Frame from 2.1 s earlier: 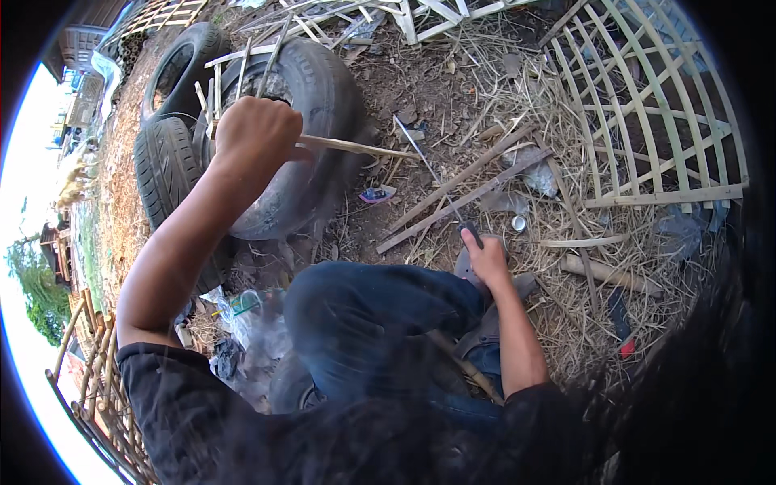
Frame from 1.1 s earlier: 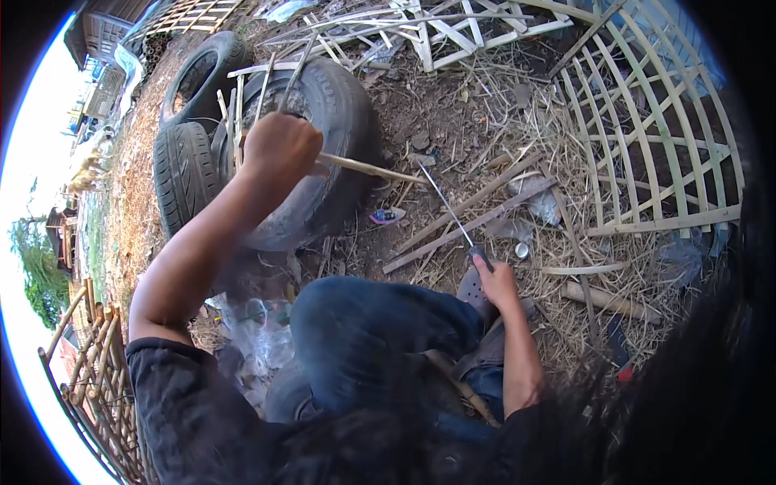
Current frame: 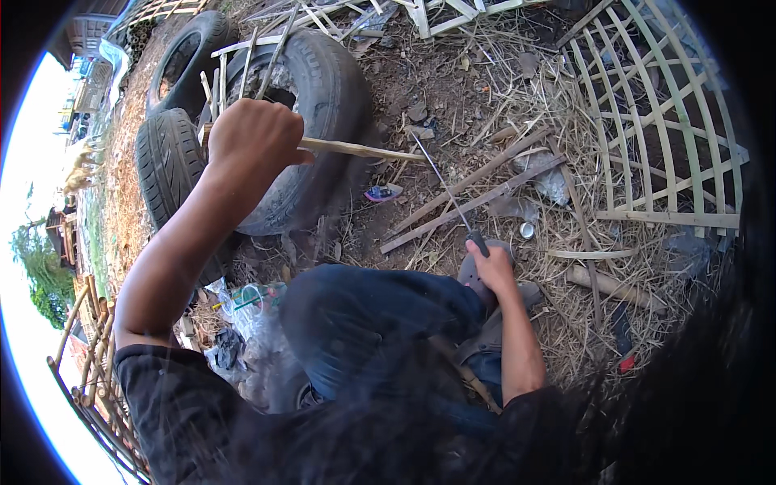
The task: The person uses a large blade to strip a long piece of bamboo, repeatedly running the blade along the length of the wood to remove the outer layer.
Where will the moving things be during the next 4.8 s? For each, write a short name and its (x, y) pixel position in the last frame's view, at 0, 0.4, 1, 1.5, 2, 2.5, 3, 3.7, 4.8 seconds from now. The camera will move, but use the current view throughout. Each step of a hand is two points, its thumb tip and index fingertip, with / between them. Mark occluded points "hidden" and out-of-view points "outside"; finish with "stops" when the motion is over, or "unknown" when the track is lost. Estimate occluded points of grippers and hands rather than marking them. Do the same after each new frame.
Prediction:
machete with black handle: (452, 200) (442, 189) (455, 198) (458, 207) (485, 172) (454, 203) (471, 205) (458, 172) (555, 219)
long bamboo strip: (325, 145) (323, 147) (328, 151) (327, 151) (319, 154) (321, 150) (332, 155) (334, 156) (399, 179)
left hand: (303, 166)/(261, 152) (303, 165)/(262, 153) (307, 169)/(268, 154) (298, 166)/(273, 158) (304, 173)/(266, 163) (302, 167)/(265, 155) (303, 168)/(275, 158) (304, 170)/(274, 152) (331, 290)/(274, 271)
right hand: (468, 243)/(477, 263) (466, 251)/(469, 272) (475, 237)/(484, 259) (478, 239)/(475, 266) (509, 235)/(489, 263) (471, 246)/(479, 270) (496, 245)/(481, 274) (478, 242)/(477, 270) (501, 321)/(504, 328)

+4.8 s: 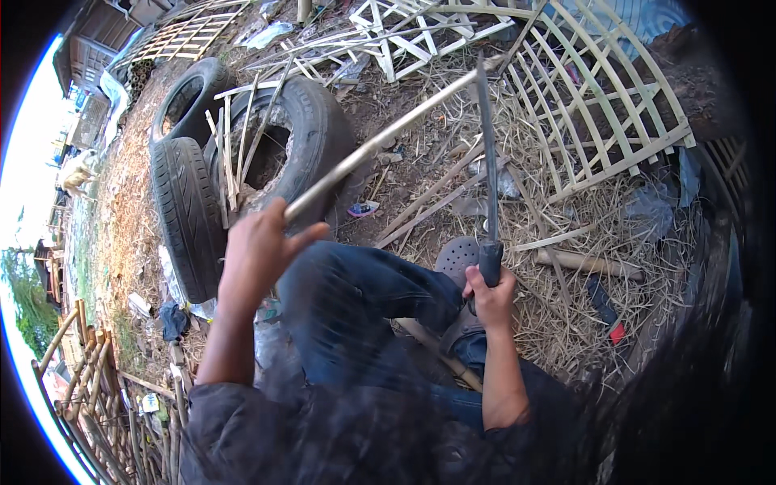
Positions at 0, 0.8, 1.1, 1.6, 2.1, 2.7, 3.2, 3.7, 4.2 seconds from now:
machete with black handle: (491, 176) (578, 220) (591, 233) (586, 215) (553, 158) (437, 222) (468, 243) (486, 236) (491, 233)
long bamboo strip: (370, 148) (507, 257) (517, 262) (532, 245) (516, 213) (452, 278) (442, 286) (500, 271) (504, 282)
left hand: (325, 229)/(281, 222) outside outside (475, 361)/(528, 346) (392, 239)/(382, 195) (405, 266)/(422, 242) (426, 304)/(413, 273) (361, 280)/(367, 202) (412, 284)/(426, 234)
right hand: (467, 265)/(473, 279) (495, 262)/(503, 271) (513, 262)/(520, 269) (511, 265)/(522, 269) (511, 286)/(523, 282) (511, 335)/(508, 319) (537, 335)/(537, 312) (565, 320)/(564, 290) (573, 332)/(575, 300)

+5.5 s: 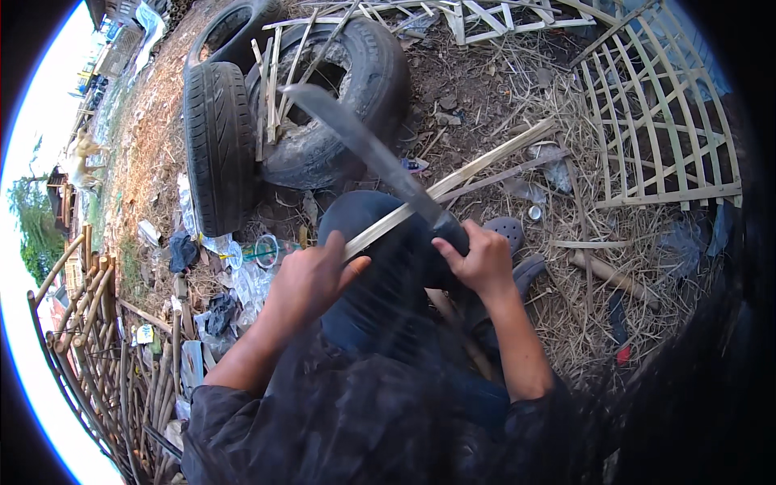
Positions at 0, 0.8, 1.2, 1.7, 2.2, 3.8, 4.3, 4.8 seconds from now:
machete with black handle: (382, 164) (419, 170) (364, 180) (368, 185) (419, 160) (366, 160) (421, 154) (404, 163)
long bamboo strip: (434, 192) (444, 207) (431, 181) (446, 178) (455, 196) (449, 185) stops
left hand: (365, 263)/(332, 256) (386, 284)/(351, 276) (361, 261)/(332, 258) (360, 261)/(333, 256) (363, 268)/(331, 253) (375, 283)/(333, 252) (378, 278)/(336, 256) (370, 273)/(331, 253)
right hand: (436, 241)/(466, 240) (467, 255)/(498, 254) (433, 256)/(470, 251) (435, 255)/(473, 254) (465, 237)/(499, 244) (411, 266)/(439, 262) (449, 251)/(478, 255) (441, 255)/(472, 256)

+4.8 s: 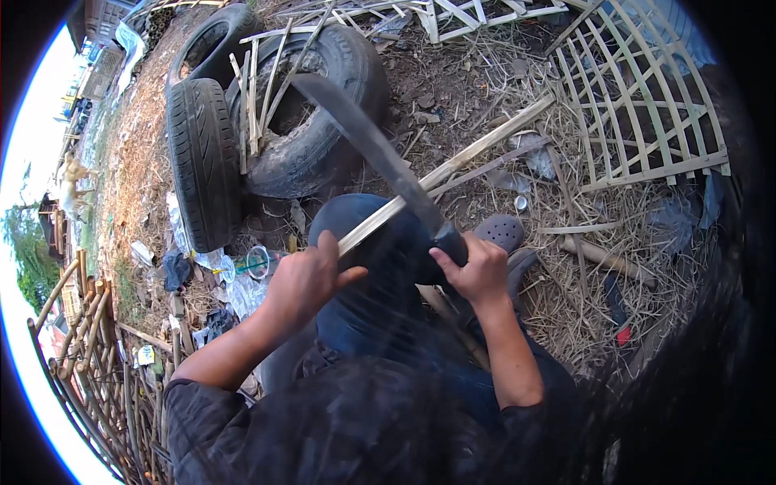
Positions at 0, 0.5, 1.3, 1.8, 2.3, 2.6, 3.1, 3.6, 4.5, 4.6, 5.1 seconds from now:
machete with black handle: (388, 164) (349, 187) (452, 137) (467, 158) (457, 138) (471, 152) (470, 132) (375, 177) (451, 136) (426, 165) (532, 157)
long bamboo strip: (432, 179) (428, 184) (440, 177) (455, 198) (448, 186) (456, 196) (444, 181) (440, 179) (452, 190) (449, 194) (466, 206)
left hand: (361, 274)/(322, 257) (357, 273)/(318, 256) (360, 270)/(324, 250) (364, 270)/(327, 250) (363, 267)/(325, 247) (365, 269)/(328, 247) (360, 267)/(323, 246) (361, 265)/(323, 248) (358, 270)/(319, 246) (355, 272)/(316, 248) (365, 267)/(328, 242)
right hand: (430, 252)/(462, 250) (414, 259)/(450, 254) (472, 226)/(494, 233) (497, 234)/(521, 240) (472, 223)/(474, 239) (502, 227)/(527, 235) (487, 219)/(507, 230) (436, 246)/(471, 244) (488, 221)/(516, 229) (502, 233)/(529, 234) (554, 227)/(574, 239)

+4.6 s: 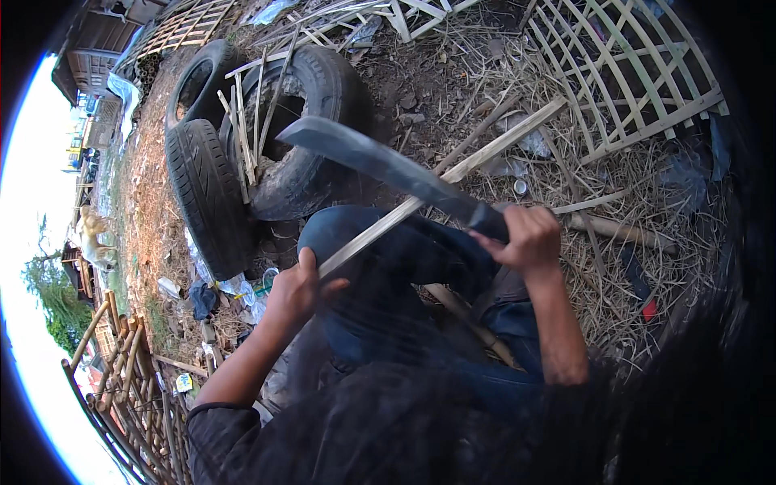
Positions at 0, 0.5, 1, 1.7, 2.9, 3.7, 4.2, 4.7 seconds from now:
machete with black handle: (398, 171) (508, 139) (516, 135) (424, 155) (479, 105) (551, 93) (437, 123) (503, 110)
long bamboo strip: (428, 194) (447, 203) (445, 203) (415, 212) (438, 181) (431, 188) (398, 184) (408, 185)
left hand: (347, 284)/(308, 267) (356, 279)/(318, 260) (357, 281)/(316, 260) (360, 283)/(320, 266) (356, 280)/(315, 258) (346, 282)/(309, 265) (354, 275)/(311, 277) (351, 268)/(311, 274)
right hand: (486, 225)/(517, 220) (544, 208)/(569, 217) (544, 218)/(567, 227) (497, 219)/(523, 209) (516, 195)/(538, 198) (568, 183)/(573, 195) (475, 198)/(497, 210) (534, 185)/(560, 195)

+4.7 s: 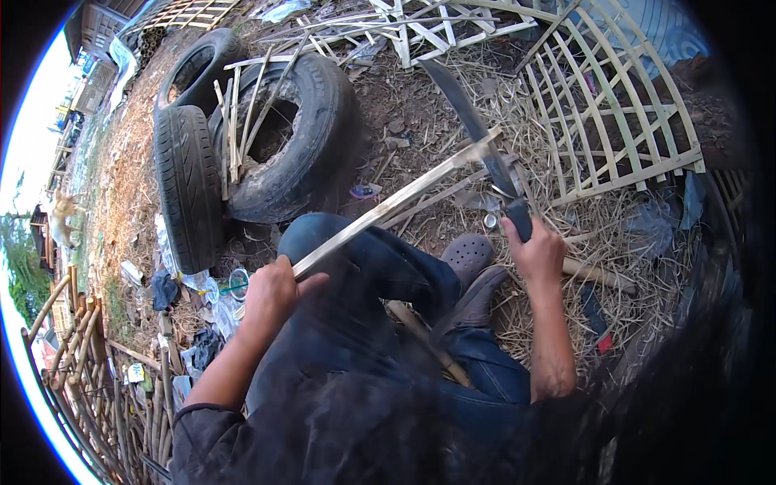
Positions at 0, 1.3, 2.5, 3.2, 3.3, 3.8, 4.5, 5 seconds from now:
machete with black handle: (487, 148) (553, 134) (522, 179) (523, 184) (531, 179) (531, 178) (564, 154) (322, 182)
long bamboo strip: (388, 206) (394, 207) (416, 157) (475, 161) (479, 169) (429, 201) (399, 212) (350, 220)
left hand: (324, 278)/(284, 279) (316, 279)/(282, 273) (396, 233)/(421, 262) (446, 287)/(444, 290) (438, 297)/(439, 295) (431, 314)/(463, 287) (329, 195)/(318, 169) (333, 281)/(288, 265)
right hand: (506, 220)/(528, 231) (565, 195)/(577, 215) (477, 297)/(486, 302) (456, 311)/(467, 311) (457, 310)/(473, 312) (458, 316)/(477, 312) (570, 313)/(576, 286) (384, 287)/(417, 275)

